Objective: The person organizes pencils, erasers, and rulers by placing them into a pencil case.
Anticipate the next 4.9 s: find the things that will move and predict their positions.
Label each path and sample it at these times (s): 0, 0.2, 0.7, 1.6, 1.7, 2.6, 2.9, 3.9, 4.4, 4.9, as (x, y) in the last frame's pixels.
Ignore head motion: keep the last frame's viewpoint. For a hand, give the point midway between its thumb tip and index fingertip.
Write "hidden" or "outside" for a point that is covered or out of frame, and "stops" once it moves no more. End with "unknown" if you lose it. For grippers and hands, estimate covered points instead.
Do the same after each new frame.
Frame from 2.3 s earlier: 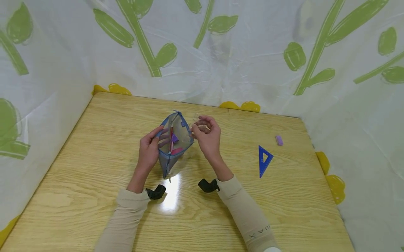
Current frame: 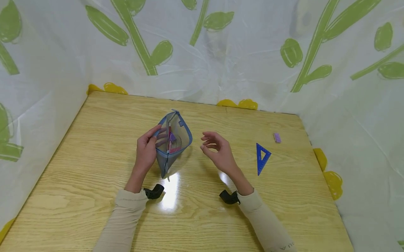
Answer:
blue triangle ruler: (262, 156) (262, 156) (262, 156) (262, 156) (262, 156) (261, 159) (261, 158) (258, 162) (254, 157) (247, 154)
right hand: (200, 140) (208, 144) (233, 150) (262, 151) (263, 151) (262, 155) (261, 156) (255, 157) (253, 152) (245, 149)

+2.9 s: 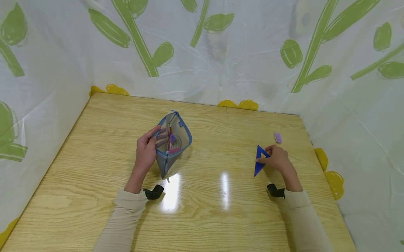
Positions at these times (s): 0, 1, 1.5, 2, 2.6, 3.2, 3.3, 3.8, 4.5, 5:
blue triangle ruler: (261, 158) (258, 162) (254, 157) (247, 154) (234, 151) (218, 145) (217, 144) (206, 132) (187, 128) (183, 131)
right hand: (262, 156) (255, 157) (253, 152) (245, 150) (233, 147) (218, 141) (216, 140) (205, 129) (185, 122) (180, 127)

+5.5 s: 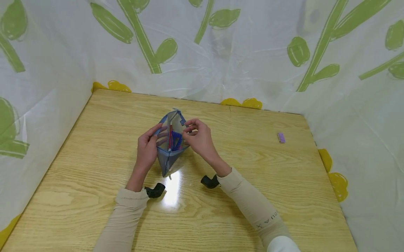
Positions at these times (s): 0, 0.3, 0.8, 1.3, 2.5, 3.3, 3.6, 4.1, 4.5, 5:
right hand: (182, 129) (182, 128) (191, 133) (215, 143) (269, 143) (283, 137) (283, 137) (281, 138) (278, 140) (271, 141)

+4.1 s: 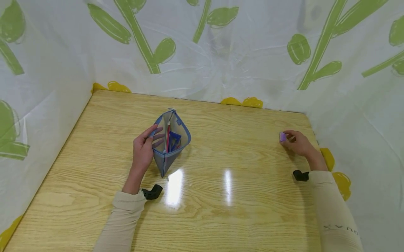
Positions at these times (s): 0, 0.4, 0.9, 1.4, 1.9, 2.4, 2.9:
light purple eraser: (283, 137) (280, 138) (273, 139) (261, 144) (240, 152) (212, 150) (192, 143)
right hand: (282, 138) (279, 139) (272, 140) (260, 145) (240, 154) (211, 153) (193, 146)

